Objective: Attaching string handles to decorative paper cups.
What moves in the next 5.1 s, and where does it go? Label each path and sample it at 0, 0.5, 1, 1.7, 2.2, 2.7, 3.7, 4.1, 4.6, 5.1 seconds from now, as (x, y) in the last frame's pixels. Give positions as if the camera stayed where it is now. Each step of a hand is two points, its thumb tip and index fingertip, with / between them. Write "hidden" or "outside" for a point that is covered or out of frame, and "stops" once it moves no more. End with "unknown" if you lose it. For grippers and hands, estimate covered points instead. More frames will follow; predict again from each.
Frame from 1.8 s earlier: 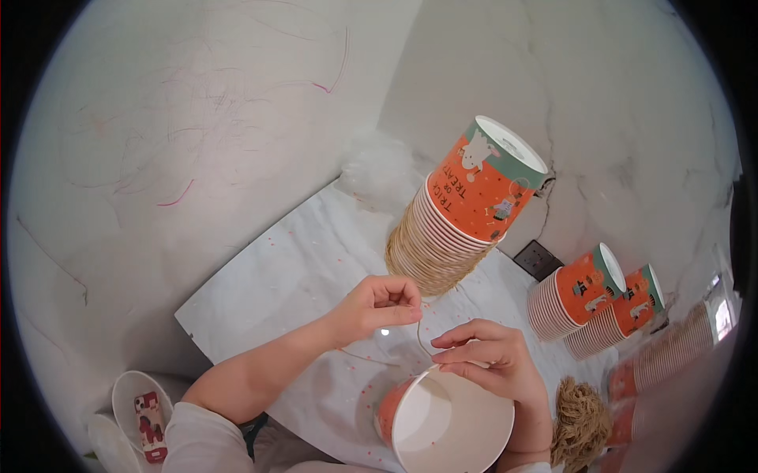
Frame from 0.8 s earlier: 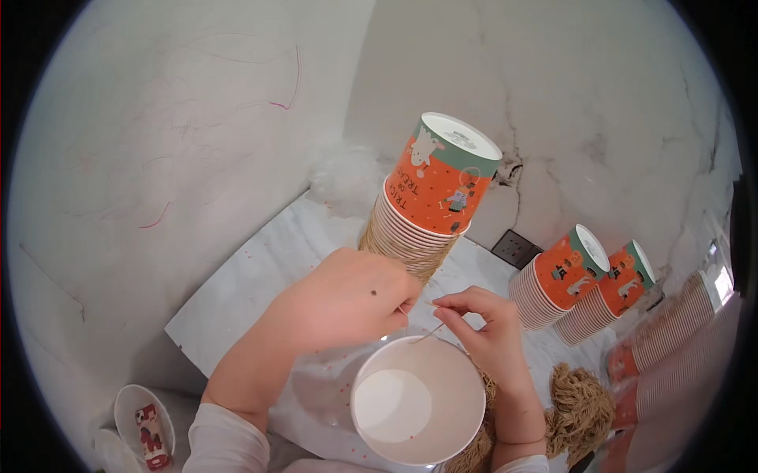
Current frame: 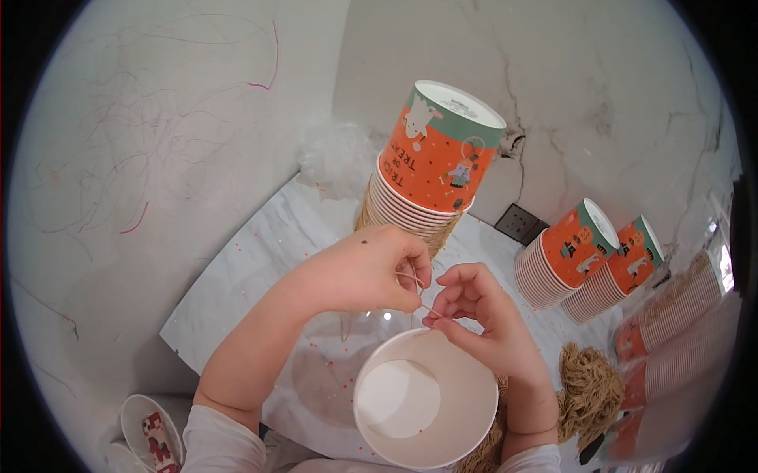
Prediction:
orange Halloween paper cup: (423, 397) (428, 392) (428, 384) (426, 386) (438, 372) (440, 370) (438, 364) stops
piece of twine: (420, 302) (438, 310) (437, 305) (439, 302) (478, 276) (480, 277) (479, 278) (481, 283) (473, 289) (474, 294)
left hand: (414, 302)/(415, 290) (429, 315)/(429, 313) (439, 294)/(435, 295) (439, 297)/(446, 286) (468, 281)/(470, 271) (475, 278)/(479, 269) (454, 278)/(466, 280) (472, 274)/(468, 278) (467, 271)/(463, 272) (463, 276)/(461, 272)
right hand: (440, 323)/(443, 282) (459, 319)/(453, 315) (439, 312)/(448, 301) (453, 296)/(454, 290) (494, 275)/(488, 271) (495, 275)/(493, 267) (493, 280)/(483, 276) (485, 284)/(483, 272) (490, 295)/(494, 289) (492, 311)/(495, 300)

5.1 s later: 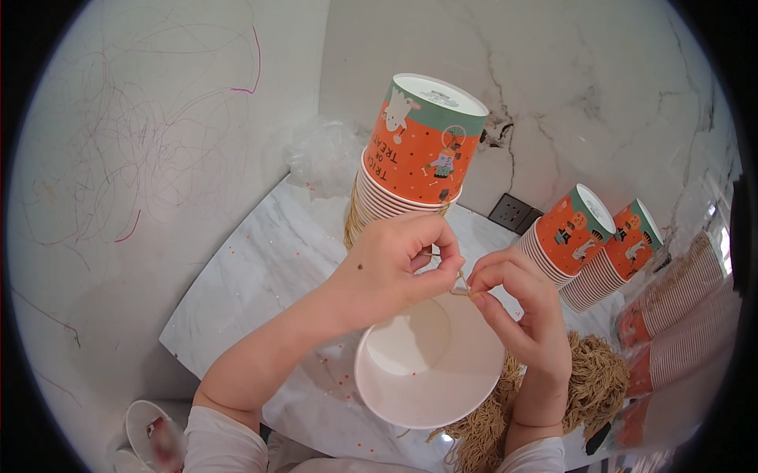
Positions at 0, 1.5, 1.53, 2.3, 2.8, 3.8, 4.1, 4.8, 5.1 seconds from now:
orange Halloween paper cup: (428, 357) (427, 383) (428, 383) (425, 385) (414, 387) (519, 219) (512, 196) (506, 242) (447, 336)
piece of twine: (461, 285) (458, 311) (458, 312) (426, 315) (406, 307) (509, 209) (466, 341) (457, 295) (420, 319)
left hand: (448, 266)/(446, 263) (463, 282)/(457, 279) (463, 282)/(458, 279) (405, 237)/(411, 235) (358, 205)/(361, 205) (459, 260)/(430, 179) (439, 247)/(449, 201) (439, 235)/(438, 225) (449, 257)/(444, 252)
right hand: (481, 302)/(483, 290) (468, 289)/(462, 286) (468, 289)/(462, 286) (455, 340)/(451, 340) (455, 366)/(452, 363) (573, 266)/(598, 253) (535, 312)/(550, 313) (563, 255)/(583, 241) (486, 294)/(480, 261)

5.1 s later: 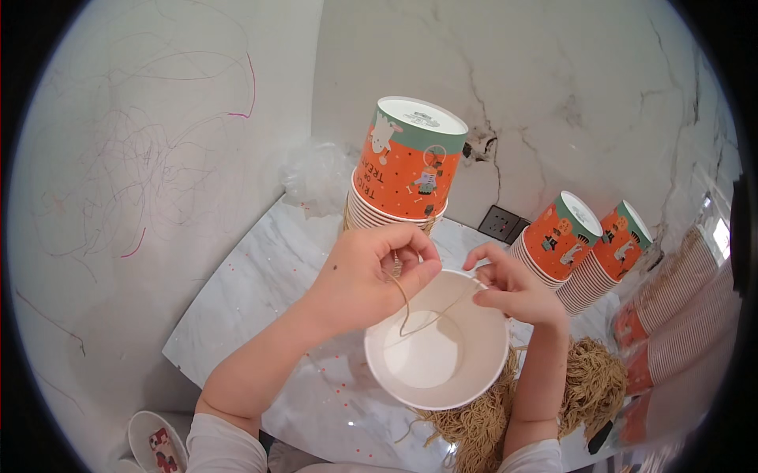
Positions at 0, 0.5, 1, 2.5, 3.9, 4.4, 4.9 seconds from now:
orange Halloween paper cup: (436, 341) (413, 340) stops
piece of twine: (409, 325) (419, 301) (463, 293) (464, 287) (462, 304) (472, 303) (499, 317)
left hand: (433, 267)/(428, 262) (434, 272)/(426, 249) (430, 309)/(427, 307) (447, 296)/(444, 292) (446, 312)/(445, 307) (444, 307)/(445, 304) (384, 376)/(410, 357)
right hand: (474, 302)/(467, 271) (447, 303)/(449, 264) (509, 287)/(510, 240) (477, 288)/(480, 282) (472, 307)/(475, 303) (470, 309)/(473, 303) (506, 283)/(513, 280)

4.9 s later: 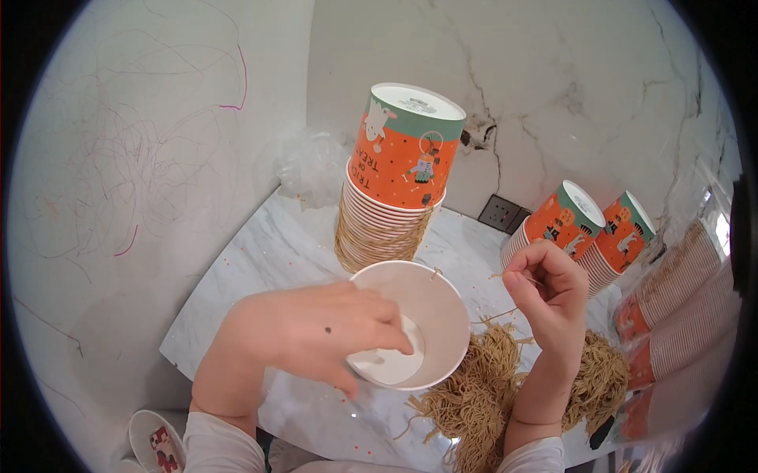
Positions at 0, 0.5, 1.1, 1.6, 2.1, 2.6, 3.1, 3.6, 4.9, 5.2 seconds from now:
orange Halloween paper cup: (410, 326) (414, 323) (418, 324) (416, 325) (414, 325) (414, 326) (413, 326) (410, 321) (425, 382) (437, 381)
piece of twine: (500, 312) (501, 303) (449, 301) (446, 304) (441, 305) (442, 304) (442, 299) hidden (445, 314) (444, 309)
left hand: (380, 374)/(407, 354) (396, 349)/(416, 333) (420, 320)/(433, 288) (425, 325)/(435, 290) (424, 323)/(435, 288) (426, 325)/(437, 287) (429, 321)/(437, 284) (427, 297)/(444, 289) (431, 310)/(427, 299) (428, 303)/(425, 295)
right hand: (507, 276)/(514, 273) (523, 268)/(531, 265) (457, 305)/(464, 298) (452, 309)/(461, 303) (449, 312)/(456, 302) (451, 313)/(459, 305) (452, 307)/(459, 300) (453, 302)/(454, 292) (456, 316)/(453, 302) (454, 314)/(452, 304)

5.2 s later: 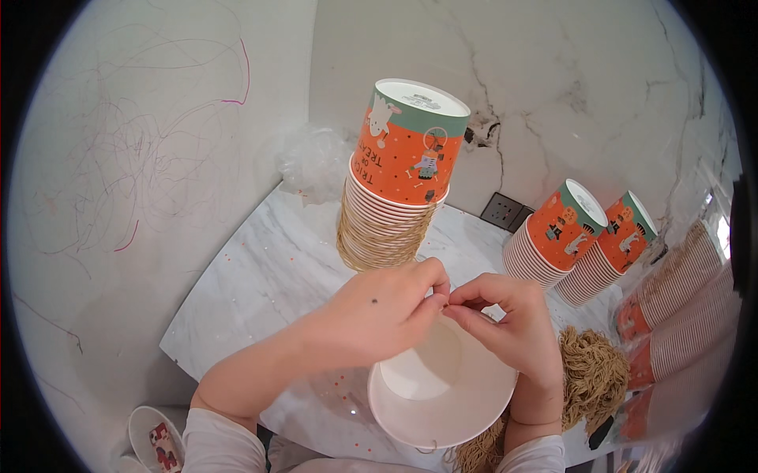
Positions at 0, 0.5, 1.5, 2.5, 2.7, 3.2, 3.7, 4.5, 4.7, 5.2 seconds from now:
orange Halloween paper cup: (439, 378) (428, 382) (422, 381) (422, 383) (422, 381) (423, 379) (422, 379) (419, 392) (418, 392) (413, 395)
piece of twine: (447, 306) (413, 309) (413, 296) (425, 303) (424, 300) (421, 301) (405, 301) (397, 322) (397, 321) (400, 315)
left hand: (431, 300)/(428, 291) (405, 298)/(412, 276) (389, 303)/(393, 287) (416, 303)/(419, 290) (418, 302)/(423, 291) (417, 292)/(418, 293) (418, 285)/(413, 290) (394, 315)/(394, 311) (394, 317)/(399, 303) (394, 314)/(397, 303)
right hand: (456, 311)/(455, 301) (424, 322)/(422, 313) (428, 293)/(427, 286) (434, 297)/(438, 278) (434, 293)/(440, 281) (428, 304)/(434, 292) (423, 304)/(430, 297) (407, 323)/(413, 319) (405, 327)/(410, 320) (408, 318)/(412, 307)

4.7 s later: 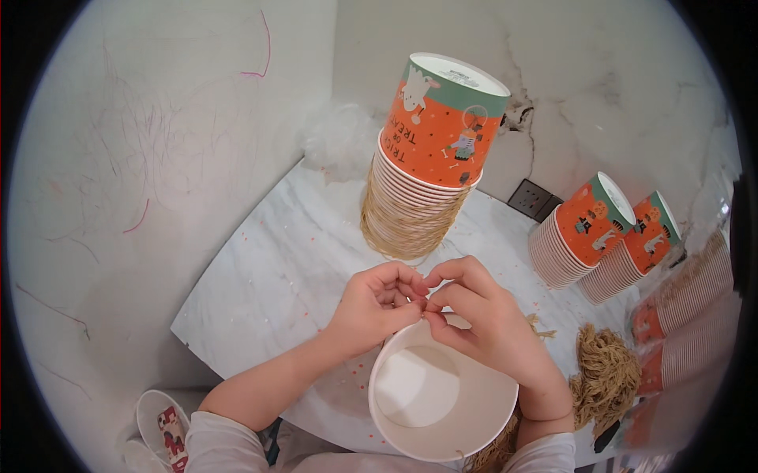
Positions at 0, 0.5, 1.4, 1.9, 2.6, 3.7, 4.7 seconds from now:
left hand: (420, 305)/(426, 290) (421, 303)/(424, 291) (419, 298)/(420, 286) (416, 298)/(419, 288) (410, 296)/(410, 286) (407, 304)/(416, 301) (409, 302)/(413, 296)
right hand: (432, 318)/(438, 311) (436, 308)/(442, 297) (437, 296)/(438, 287) (434, 294)/(440, 281) (430, 307)/(435, 300) (436, 298)/(434, 295) (436, 299)/(437, 293)

